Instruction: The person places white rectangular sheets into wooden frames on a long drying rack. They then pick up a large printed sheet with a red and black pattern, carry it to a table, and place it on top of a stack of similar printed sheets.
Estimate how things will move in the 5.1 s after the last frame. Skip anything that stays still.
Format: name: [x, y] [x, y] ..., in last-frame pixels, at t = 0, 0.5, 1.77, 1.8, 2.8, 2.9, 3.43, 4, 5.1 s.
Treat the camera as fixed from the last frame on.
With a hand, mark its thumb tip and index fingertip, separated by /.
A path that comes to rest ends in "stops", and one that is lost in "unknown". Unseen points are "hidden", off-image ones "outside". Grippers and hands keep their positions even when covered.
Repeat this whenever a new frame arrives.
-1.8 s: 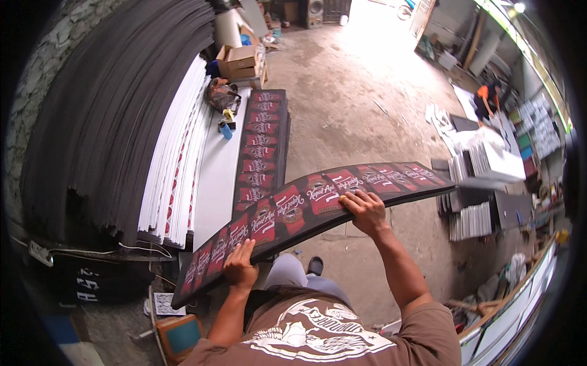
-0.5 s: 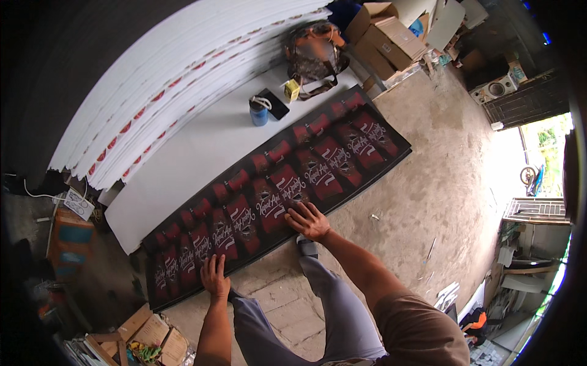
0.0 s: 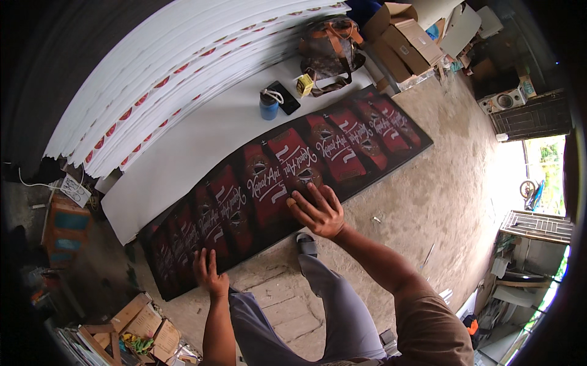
long black sheet with red print: [280, 178] [269, 191] [254, 189] [254, 189] [254, 189] [254, 189] [254, 189] hidden hidden
left hand: [218, 268]/[213, 250] [247, 254]/[247, 235] [256, 251]/[245, 225] [257, 251]/[246, 224] [156, 328]/[154, 322] [136, 336]/[137, 330] [88, 331]/[92, 329] [64, 322]/[68, 320] unknown
right hand: [301, 210]/[293, 201] [320, 200]/[308, 191] [315, 205]/[297, 186] [315, 204]/[298, 185] [166, 321]/[145, 307] [148, 328]/[128, 315] [94, 331]/[82, 322] [63, 320]/[57, 316] unknown

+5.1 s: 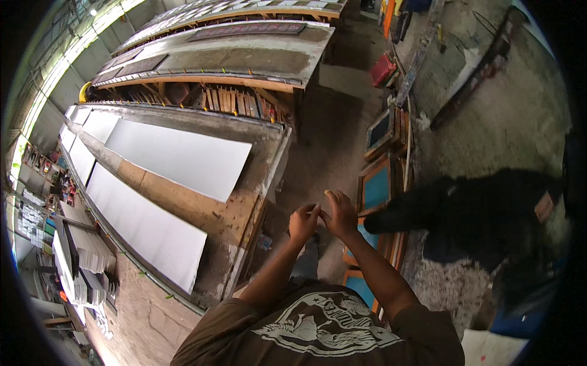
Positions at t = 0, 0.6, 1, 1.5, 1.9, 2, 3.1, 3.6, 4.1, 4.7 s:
long black sheet with red print: [248, 32] [248, 32] [248, 32] [248, 32] [248, 32] [248, 32] [248, 31] [246, 25] [253, 40] [251, 43]
left hand: [319, 206]/[317, 207] [333, 115]/[329, 120] [330, 76]/[328, 83] [332, 49]/[331, 54] [329, 34]/[328, 37] [328, 32]/[327, 35] [293, 31]/[291, 38] [290, 16]/[286, 22] [305, 16]/[298, 22] [283, 21]/[275, 29]
right hand: [321, 210]/[330, 191] [335, 119]/[339, 103] [333, 79]/[332, 65] [334, 52]/[332, 42] [332, 38]/[328, 30] [330, 35]/[327, 27] [302, 27]/[296, 25] [284, 15]/[282, 22] [260, 23]/[260, 32] [258, 23]/[258, 25]

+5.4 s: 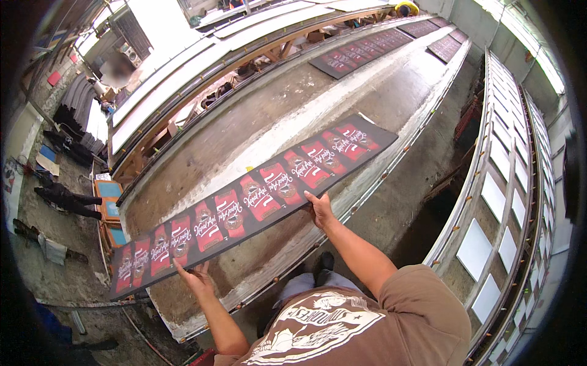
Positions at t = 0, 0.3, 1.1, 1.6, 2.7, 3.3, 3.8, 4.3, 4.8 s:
long black sheet with red print: [261, 194] [299, 148] [341, 110] [364, 91] [382, 70] [391, 62] [383, 52] [373, 50] [364, 59]
left hand: [174, 262]/[179, 253] [219, 222]/[222, 215] [312, 160]/[306, 156] [360, 120]/[352, 118] [390, 92]/[384, 92] [390, 82]/[386, 84] [379, 71]/[375, 72] [369, 71]/[365, 72] [361, 72]/[359, 74]
right hand: [307, 191]/[313, 183] [356, 144]/[356, 138] [398, 95]/[397, 91] [411, 77]/[409, 74] [419, 60]/[416, 58] [419, 56]/[417, 56] [407, 47]/[405, 47] [394, 48]/[393, 49] [389, 51]/[388, 52]

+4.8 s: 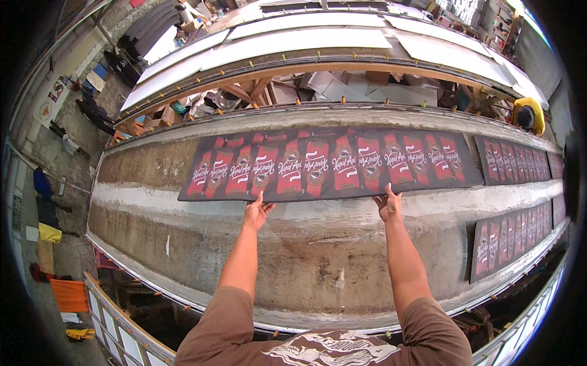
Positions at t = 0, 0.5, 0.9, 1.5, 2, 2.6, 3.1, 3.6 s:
long black sheet with red print: [326, 167] [327, 160] [331, 160] [329, 159] [330, 159] [326, 151] [313, 194] [318, 189]
long black sheet with red print: [316, 133] hidden hidden hidden hidden [327, 172] [315, 202] [319, 197]
left hand: [260, 194]/[264, 191] [258, 183]/[260, 188] [258, 180]/[261, 187] [257, 177]/[267, 188] [257, 175]/[266, 182] [250, 163]/[254, 172] [214, 176]/[213, 189] [253, 197]/[238, 179]
right hand: [388, 184]/[394, 181] [392, 182]/[389, 185] [388, 181]/[387, 187] [363, 194]/[367, 175] [363, 195]/[367, 176] [390, 169]/[387, 161] [373, 202]/[376, 185] [371, 201]/[376, 183]

